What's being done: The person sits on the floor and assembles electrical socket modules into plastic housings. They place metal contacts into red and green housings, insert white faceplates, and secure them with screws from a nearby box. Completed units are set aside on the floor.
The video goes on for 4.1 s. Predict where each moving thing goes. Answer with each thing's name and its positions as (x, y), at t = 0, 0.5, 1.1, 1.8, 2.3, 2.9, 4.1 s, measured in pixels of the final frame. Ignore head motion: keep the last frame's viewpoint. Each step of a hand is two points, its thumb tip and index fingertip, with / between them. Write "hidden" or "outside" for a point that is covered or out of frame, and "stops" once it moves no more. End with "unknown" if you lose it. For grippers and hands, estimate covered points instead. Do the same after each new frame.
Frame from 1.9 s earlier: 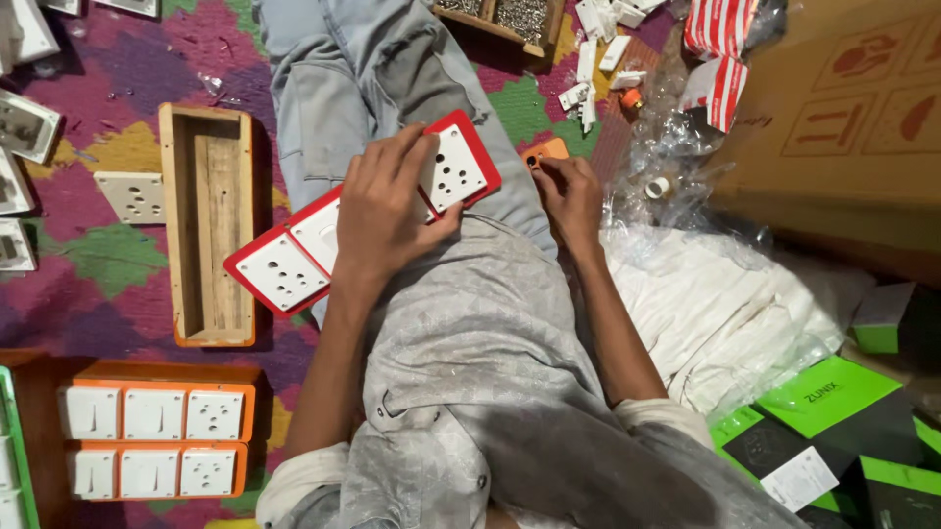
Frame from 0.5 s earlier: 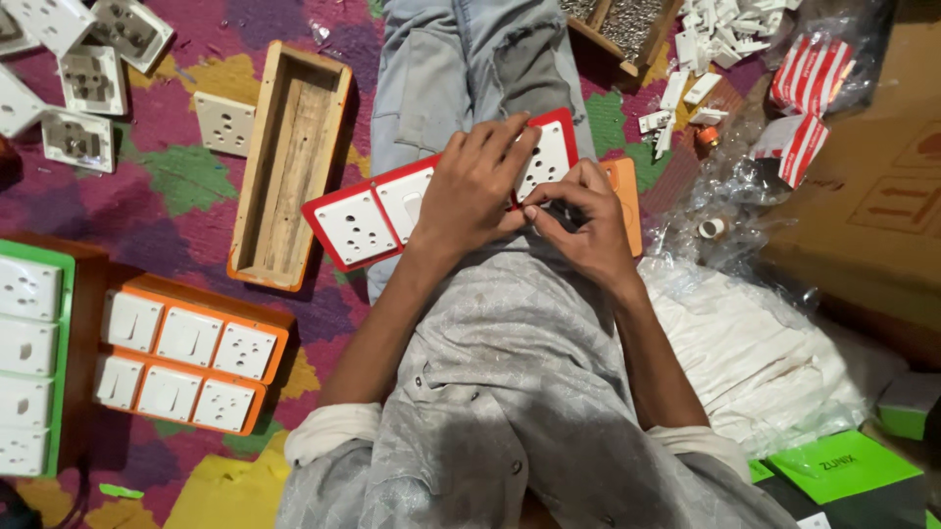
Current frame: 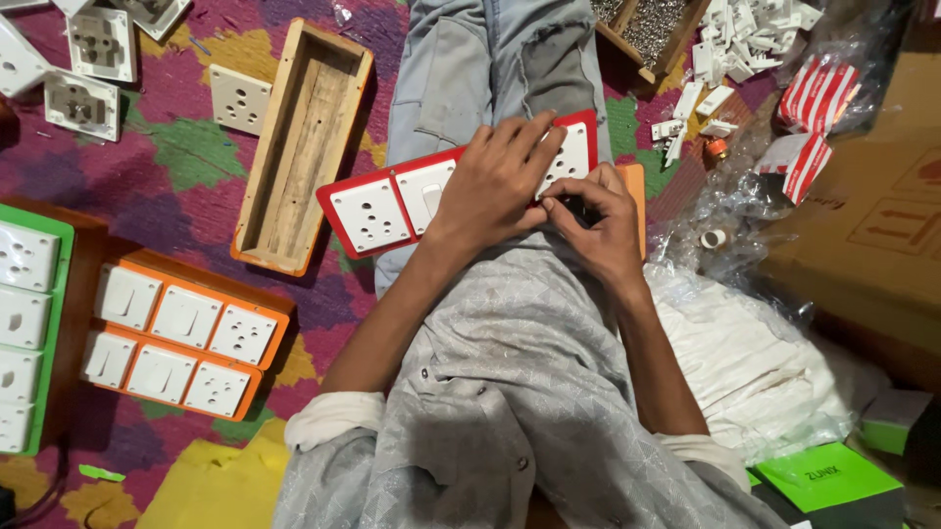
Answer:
red switchboard panel with white sockets and switches: (460, 182) (458, 191) (509, 198) (561, 167) (521, 182) (507, 209) (483, 219)
left hand: (544, 203)/(554, 126) (530, 224)/(558, 138) (552, 236)/(585, 213) (520, 104)/(589, 66) (479, 117)/(527, 85) (479, 158)/(498, 125) (456, 164)/(476, 134)
right hand: (545, 202)/(551, 189) (549, 201)/(597, 154) (614, 201)/(652, 156) (712, 50)/(720, 28) (685, 37)/(688, 29) (576, 132)/(581, 123) (504, 141)/(499, 121)

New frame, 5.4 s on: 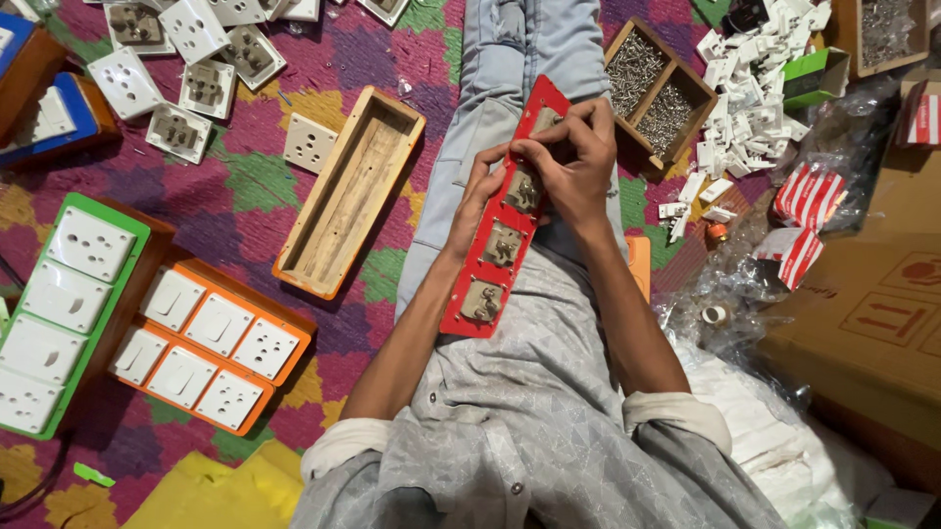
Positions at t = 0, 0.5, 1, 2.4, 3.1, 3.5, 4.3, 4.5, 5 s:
right hand: (518, 142)/(542, 136) (516, 154)/(532, 135) (526, 143)/(541, 136) (522, 134)/(536, 96) (525, 124)/(534, 96) (517, 146)/(526, 98) (516, 140)/(529, 103) (514, 134)/(530, 103) (551, 120)/(561, 88)

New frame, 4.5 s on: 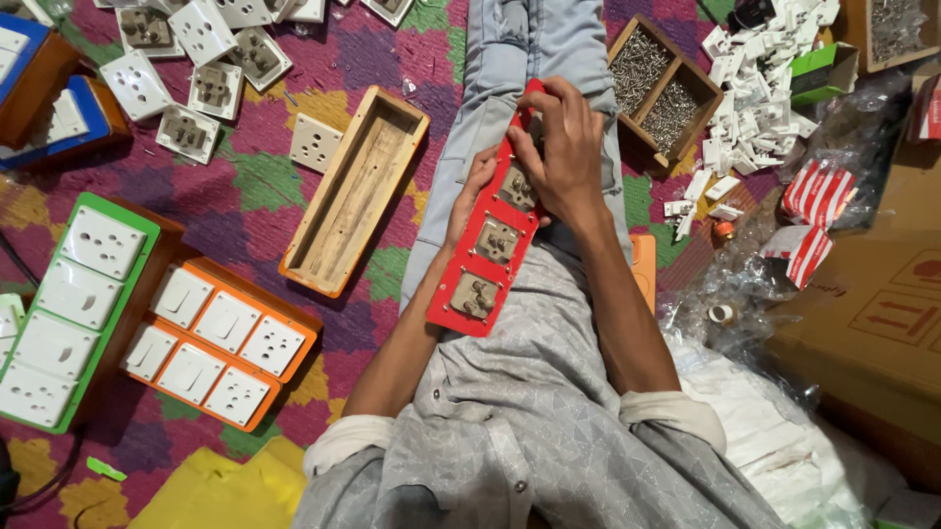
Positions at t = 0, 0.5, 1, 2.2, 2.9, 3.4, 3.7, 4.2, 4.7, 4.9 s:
red switchboard panel with white sockets and switches: (503, 212) (514, 216) (537, 204) (515, 180) (516, 184) (515, 181) (516, 179) (512, 186) (508, 189) (505, 190)
left hand: (486, 162)/(508, 143) (508, 166)/(524, 143) (558, 246)/(603, 152) (556, 218)/(591, 155) (558, 223)/(591, 161) (557, 222)/(594, 161) (557, 222)/(592, 161) (556, 229)/(592, 167) (553, 234)/(588, 171) (548, 235)/(585, 172)
right hand: (511, 131)/(528, 99) (548, 115)/(558, 84) (705, 92)/(697, 90) (649, 60)/(651, 47) (642, 59)/(646, 51) (664, 55)/(665, 49) (692, 98)/(692, 99) (648, 179)/(654, 169) (625, 187)/(628, 176) (622, 190)/(625, 179)

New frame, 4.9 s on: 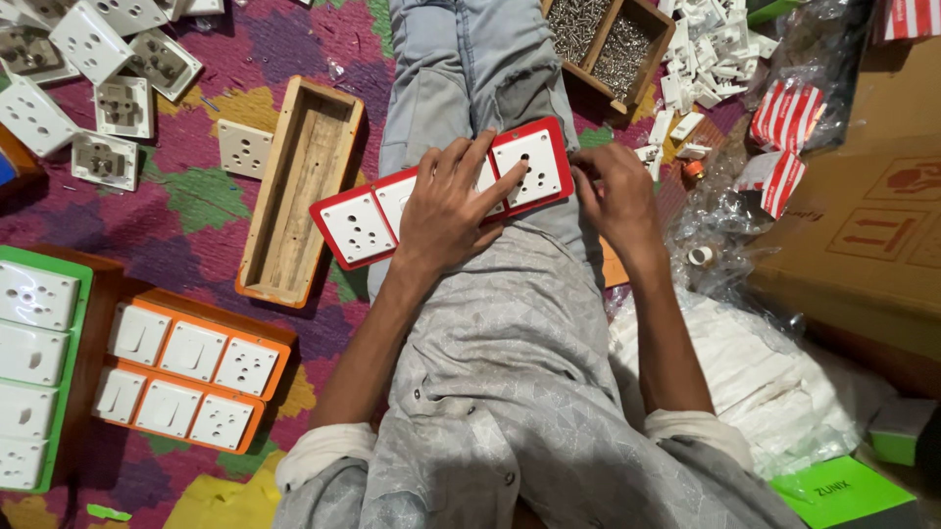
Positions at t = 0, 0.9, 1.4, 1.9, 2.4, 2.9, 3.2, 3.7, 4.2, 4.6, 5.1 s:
red switchboard panel with white sockets and switches: (444, 193) (426, 199) (426, 197) (425, 201) (431, 202) (467, 203) (533, 236) (459, 198) (450, 217) (447, 222) (458, 237)
left hand: (501, 232)/(526, 162) (485, 234)/(504, 167) (487, 231)/(505, 166) (491, 226)/(505, 172) (494, 230)/(507, 176) (519, 224)/(570, 171) (557, 244)/(583, 151) (424, 125)/(496, 100) (427, 156)/(488, 114) (428, 159)/(461, 100) (450, 174)/(472, 109)
right hand: (574, 170)/(575, 158) (570, 178)/(573, 173) (550, 199)/(548, 192) (536, 200)/(546, 193) (538, 197)/(567, 178) (596, 169)/(596, 158) (686, 137)/(688, 120) (637, 57)/(629, 43) (601, 69)/(601, 64) (611, 54)/(618, 52) (513, 99)/(502, 91)

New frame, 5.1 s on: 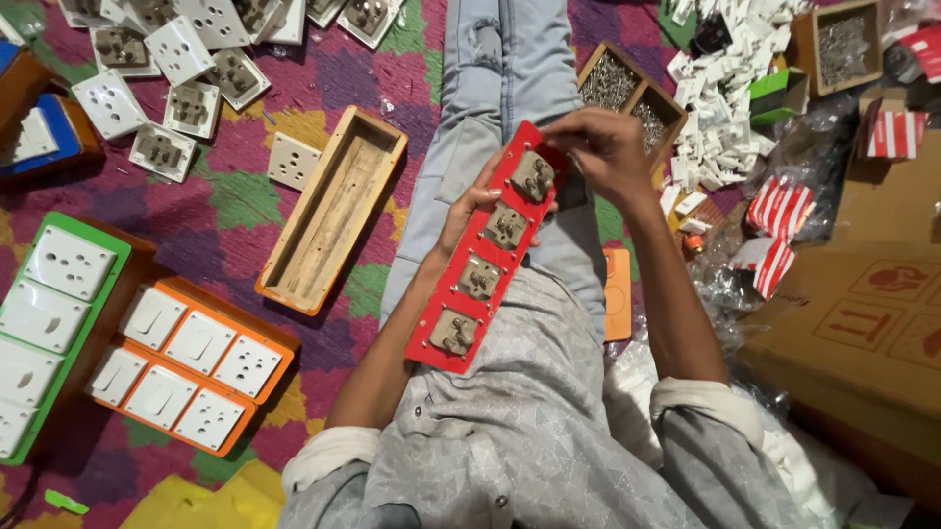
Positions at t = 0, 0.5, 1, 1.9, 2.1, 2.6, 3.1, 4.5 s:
left hand: (495, 192)/(519, 142) (497, 195)/(542, 178) stops
right hand: (557, 139)/(549, 130) (556, 172)/(551, 163) (552, 182)/(548, 174) (568, 196)/(561, 181) (572, 196)/(559, 179) (573, 194)/(572, 177) (575, 198)/(556, 182) (568, 188)/(562, 179)

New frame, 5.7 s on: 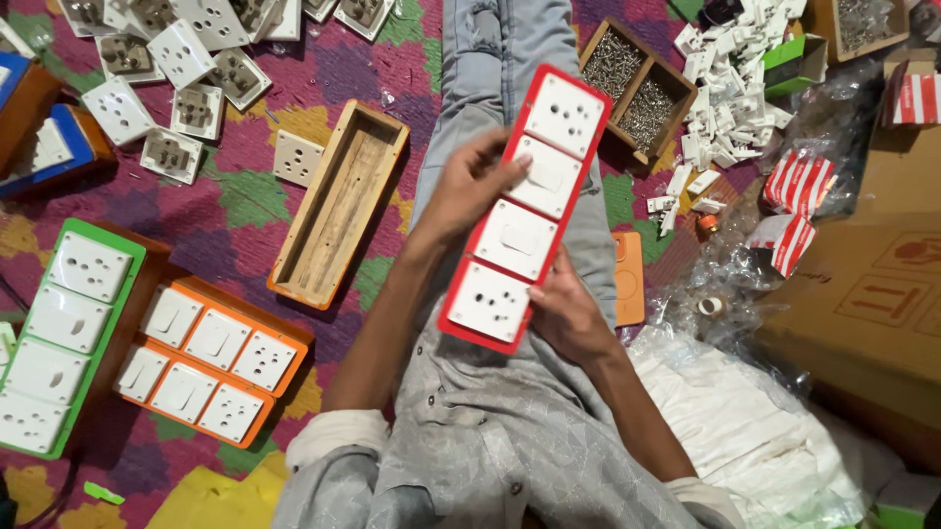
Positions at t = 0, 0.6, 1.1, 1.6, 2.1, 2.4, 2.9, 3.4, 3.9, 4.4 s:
red switchboard panel with white sockets and switches: (526, 206) (480, 211) (490, 204) (487, 216) (491, 213) (490, 215) (480, 226) (473, 233) (477, 231) (504, 203)
left hand: (529, 163)/(522, 128) (522, 188)/(526, 169) (538, 201)/(524, 170) (541, 210)/(523, 181) (548, 209)/(529, 181) (548, 212)/(528, 182) (540, 224)/(526, 196) (526, 251)/(512, 190) (517, 262)/(532, 196) (526, 236)/(514, 147)
right hand: (532, 289)/(534, 229) (658, 161)/(656, 165) (614, 67)/(611, 50) (609, 63)/(620, 60) (641, 60)/(637, 58) (590, 182)/(595, 180) (539, 209)/(558, 197) (535, 198)/(548, 179) (561, 185)/(560, 166) (712, 98)/(694, 96)

